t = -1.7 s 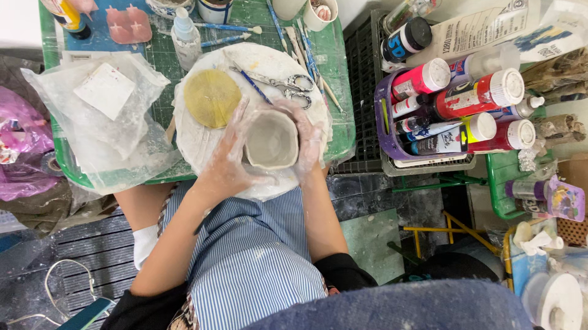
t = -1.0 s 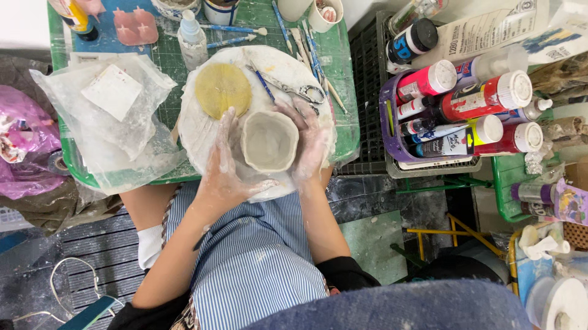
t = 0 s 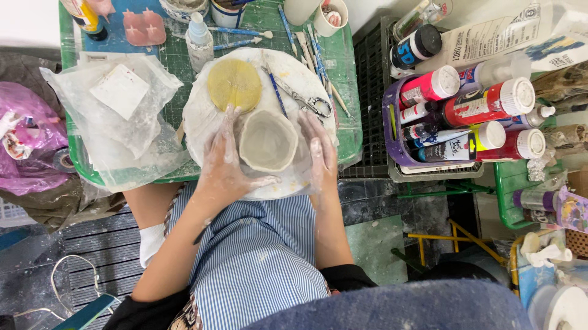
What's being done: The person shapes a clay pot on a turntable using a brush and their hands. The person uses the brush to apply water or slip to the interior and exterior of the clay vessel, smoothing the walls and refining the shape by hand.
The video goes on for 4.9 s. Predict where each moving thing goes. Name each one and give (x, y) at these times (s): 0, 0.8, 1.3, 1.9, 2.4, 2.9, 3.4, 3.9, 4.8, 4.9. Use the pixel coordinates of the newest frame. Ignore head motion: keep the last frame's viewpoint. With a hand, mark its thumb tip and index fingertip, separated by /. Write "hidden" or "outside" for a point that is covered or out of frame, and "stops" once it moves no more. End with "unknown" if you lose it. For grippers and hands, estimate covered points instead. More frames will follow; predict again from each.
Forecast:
gray clay pot: (267, 141) (269, 141) (276, 142) (274, 144) (274, 140) (258, 133) (257, 140) stops
ornate silver scissors: (301, 97) (301, 101) (337, 118) (297, 93) (314, 92) (322, 123) (314, 124) stops
left hand: (276, 180)/(229, 111) (282, 182)/(218, 110) (284, 184)/(246, 108) (269, 179)/(224, 123) (282, 169)/(242, 119) (276, 181)/(209, 119) (200, 144)/(225, 107) (194, 150)/(231, 102) (201, 147)/(231, 104) (203, 148)/(233, 107)
right hand: (311, 140)/(306, 117) (314, 122)/(317, 94) (348, 141)/(344, 112) (293, 122)/(309, 93) (315, 108)/(323, 78) (324, 150)/(340, 125) (313, 136)/(298, 115) (320, 142)/(279, 107) (317, 134)/(264, 110) (316, 131)/(265, 111)

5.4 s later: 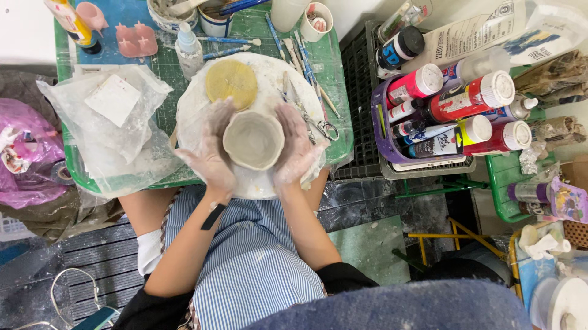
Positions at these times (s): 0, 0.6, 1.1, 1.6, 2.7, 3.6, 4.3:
gray clay pot: (253, 140) (280, 137) (279, 137) (277, 139) (295, 133) stops
ornate silver scissors: (307, 117) (307, 117) (307, 117) (284, 81) (340, 134) (330, 133) (333, 132)
left hand: (178, 151)/(220, 107) (230, 130)/(255, 103) (245, 127)/(269, 106) (289, 179)/(252, 113) (307, 164)/(268, 112) stops
right hand: (330, 143)/(290, 104) (341, 146)/(309, 108) (345, 147)/(314, 103) (312, 96)/(302, 70) (351, 162)/(353, 130) (333, 161)/(336, 131) (343, 157)/(343, 130)

